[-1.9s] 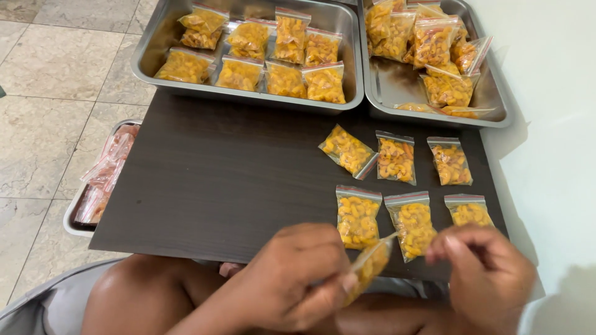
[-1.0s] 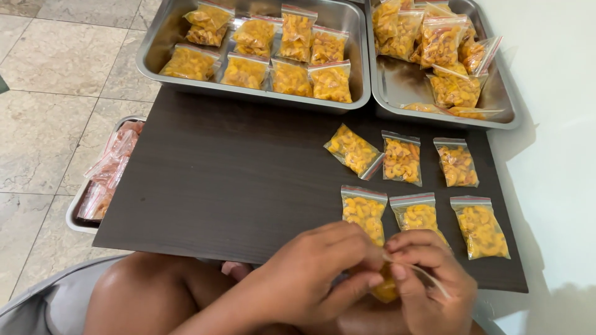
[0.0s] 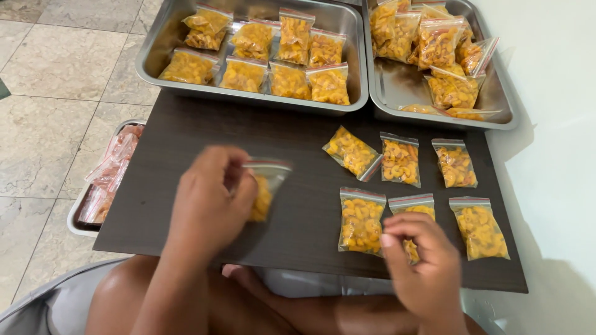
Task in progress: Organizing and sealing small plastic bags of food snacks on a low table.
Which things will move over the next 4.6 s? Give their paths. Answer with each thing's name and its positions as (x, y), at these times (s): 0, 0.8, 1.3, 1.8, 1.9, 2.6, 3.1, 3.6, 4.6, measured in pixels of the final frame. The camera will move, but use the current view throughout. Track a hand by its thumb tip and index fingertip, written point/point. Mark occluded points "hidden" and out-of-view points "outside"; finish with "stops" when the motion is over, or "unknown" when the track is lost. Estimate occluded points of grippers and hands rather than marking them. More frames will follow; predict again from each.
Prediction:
small zip bag of yellow snacks: (261, 191) (224, 166) stops
small zip bag of yellow snacks: (361, 221) (364, 253) (364, 260) (359, 274) (365, 268) (376, 269) (372, 284) (364, 236) (367, 233)
left hand: (245, 175)/(244, 161) (346, 245)/(359, 225) (355, 254)/(350, 257) (358, 264)/(353, 270) (361, 258)/(349, 266) (372, 284)/(358, 282) (367, 271)/(355, 275) (356, 257)/(339, 270) (358, 256)/(350, 260)
right hand: (385, 236)/(384, 235) (392, 249)/(393, 244) (399, 265)/(399, 239) (380, 257)/(375, 261) (390, 248)/(386, 248) (365, 279)/(361, 250) (376, 261)/(372, 266) (384, 296)/(370, 229) (415, 265)/(395, 235)

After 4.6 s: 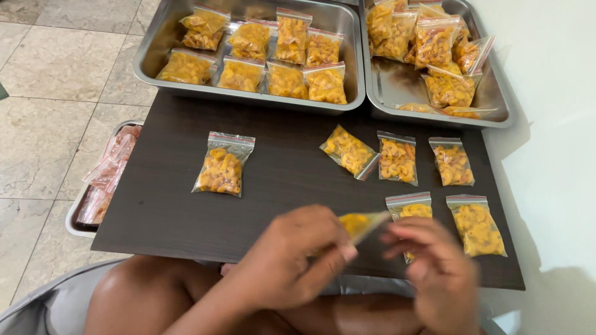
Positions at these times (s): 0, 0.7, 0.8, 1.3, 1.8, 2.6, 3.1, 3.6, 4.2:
small zip bag of yellow snacks: (359, 226) (371, 261) (374, 256) (394, 264) (384, 272) (400, 217) (413, 237) (371, 267) (299, 199)
left hand: (354, 252)/(347, 256) (361, 257)/(355, 263) (356, 251)/(354, 254) (374, 288)/(393, 276) (373, 266)/(367, 268) (349, 224)/(370, 238) (280, 183)/(298, 156) (344, 267)/(362, 255) (290, 227)/(311, 212)
right hand: (411, 261)/(392, 233) (400, 246)/(397, 243) (435, 227)/(423, 235) (380, 276)/(363, 238) (407, 253)/(392, 248) (416, 249)/(417, 215) (420, 260)/(427, 250) (375, 285)/(385, 267) (368, 255)/(372, 229)

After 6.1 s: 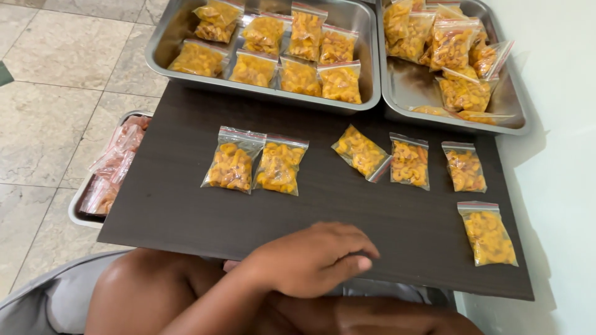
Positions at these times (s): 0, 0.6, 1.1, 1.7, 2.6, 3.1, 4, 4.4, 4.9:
small zip bag of yellow snacks: hidden (365, 238) (356, 249) (369, 224) (389, 210) (371, 263) (379, 266) (373, 220) (386, 265)
left hand: (366, 261)/(375, 259) (365, 222)/(350, 226) (360, 210)/(336, 235) (363, 214)/(357, 216) (368, 224)/(366, 227) (369, 246)/(372, 204) (383, 250)/(380, 211) (352, 213)/(356, 210) (380, 250)/(389, 230)
right hand: outside/(373, 331) (369, 225)/(365, 219) (373, 236)/(367, 214) (378, 221)/(381, 194) (446, 214)/(438, 218) (371, 245)/(371, 246) (388, 252)/(381, 250) (445, 226)/(444, 232) (399, 249)/(383, 245)

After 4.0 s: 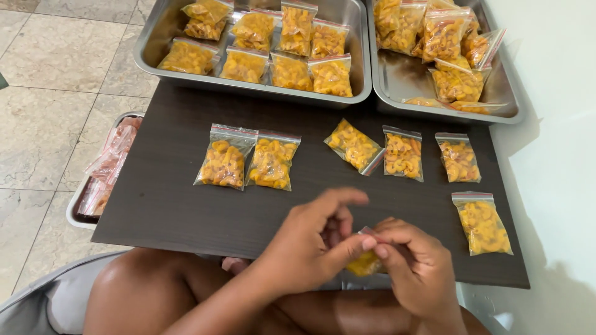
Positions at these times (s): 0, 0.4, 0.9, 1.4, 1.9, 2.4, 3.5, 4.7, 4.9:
small zip bag of yellow snacks: (365, 258) (357, 211) (371, 257) (364, 212) (419, 213) (387, 242) (328, 196) (319, 169) (319, 169)
small zip bag of yellow snacks: (354, 146) (354, 146) (354, 146) (354, 146) (354, 146) (354, 146) (354, 146) (382, 218) (386, 228)
left hand: (370, 242)/(367, 203) (338, 206)/(342, 203) (367, 242)/(375, 222) (338, 205)/(340, 212) (340, 205)/(344, 194) (347, 211)/(335, 170) (316, 210)/(335, 201) (346, 271)/(385, 226) (361, 295)/(385, 235)
right hand: (378, 244)/(370, 243) (435, 217)/(434, 223) (388, 241)/(373, 238) (416, 243)/(406, 199) (423, 239)/(450, 213) (409, 252)/(424, 215) (326, 263)/(331, 218) (368, 303)/(376, 247) (383, 285)/(377, 255)

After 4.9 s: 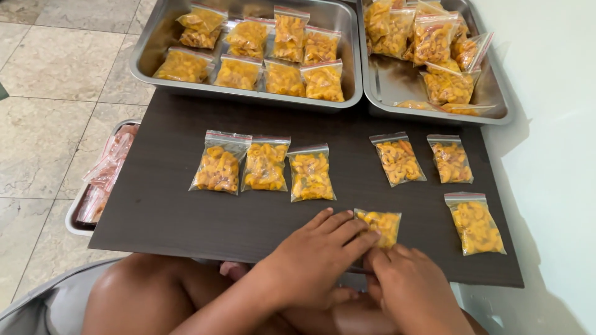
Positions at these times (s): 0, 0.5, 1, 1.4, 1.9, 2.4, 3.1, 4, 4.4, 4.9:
small zip bag of yellow snacks: (378, 229) (373, 266) (355, 237) (374, 227) (357, 244) (399, 211) (368, 236) (312, 219) (277, 213) (277, 213)
small zip bag of orange-yellow snacks: (398, 159) (398, 159) (398, 159) (398, 159) (398, 159) (398, 159) (398, 159) (388, 199) (383, 278) (368, 236)
left hand: (354, 296)/(377, 236) (378, 276)/(385, 261) (348, 237)/(342, 239) (384, 285)/(398, 274) (343, 225)/(345, 232) (313, 213)/(316, 208) (340, 241)/(358, 225) (327, 224)/(307, 213) (378, 261)/(374, 253) (368, 250)/(356, 271)
right hand: (378, 286)/(371, 256) (401, 267)/(401, 270) (422, 237)/(422, 242) (404, 247)/(386, 239) (452, 235)/(437, 249) (408, 238)/(417, 223) (421, 242)/(421, 222) (398, 217)/(401, 203) (420, 259)/(386, 228) (397, 245)/(403, 226)

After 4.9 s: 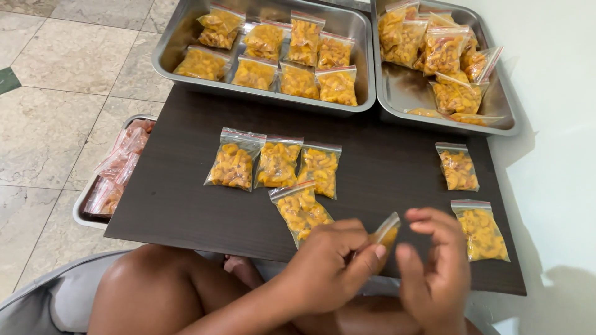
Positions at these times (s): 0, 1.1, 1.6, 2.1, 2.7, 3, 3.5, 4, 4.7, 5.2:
small zip bag of orange-yellow snacks: (385, 234) (394, 228) (449, 231) (394, 268) (391, 183) stops
small zip bag of yellow snacks: (481, 231) (481, 231) (481, 231) (481, 231) (481, 231) (436, 234) (398, 253) (413, 279) (417, 268) (402, 253)
left hand: (381, 249)/(368, 270) (362, 235)/(368, 242) (340, 204)/(344, 192) (377, 267)/(379, 262) (363, 233)/(375, 200) (371, 241)/(381, 205) (383, 264)/(381, 253) (394, 265)/(395, 263) (385, 257)/(393, 229) (385, 259)/(374, 265)
right hand: (408, 246)/(414, 228) (418, 248)/(414, 219) (449, 243)/(491, 226) (407, 284)/(397, 257) (458, 227)/(489, 199) (433, 251)/(436, 238) (400, 269)/(394, 249) (424, 260)/(420, 260) (397, 264)/(393, 252) (436, 233)/(431, 236)

